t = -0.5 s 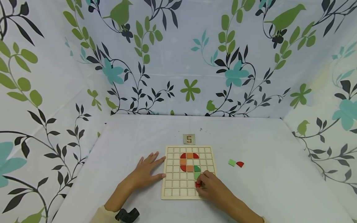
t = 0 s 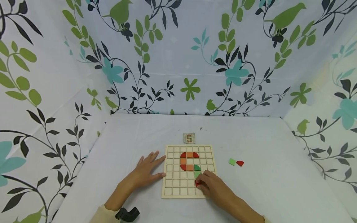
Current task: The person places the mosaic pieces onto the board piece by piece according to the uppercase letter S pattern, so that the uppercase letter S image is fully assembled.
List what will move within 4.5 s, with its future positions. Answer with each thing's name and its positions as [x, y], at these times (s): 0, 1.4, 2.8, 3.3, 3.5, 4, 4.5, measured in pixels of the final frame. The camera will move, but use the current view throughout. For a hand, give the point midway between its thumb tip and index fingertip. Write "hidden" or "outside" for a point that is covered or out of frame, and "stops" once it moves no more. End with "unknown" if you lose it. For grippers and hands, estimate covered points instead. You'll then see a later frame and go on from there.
light green square tile: [232, 162] [231, 161] [191, 183] stops
red quarter-circle tile: [240, 163] [240, 163] [240, 163] [240, 163] [240, 163] [233, 165] [228, 166]
right hand: [194, 185] [227, 162] [187, 186] [195, 177] [216, 163] [229, 166] [222, 165]

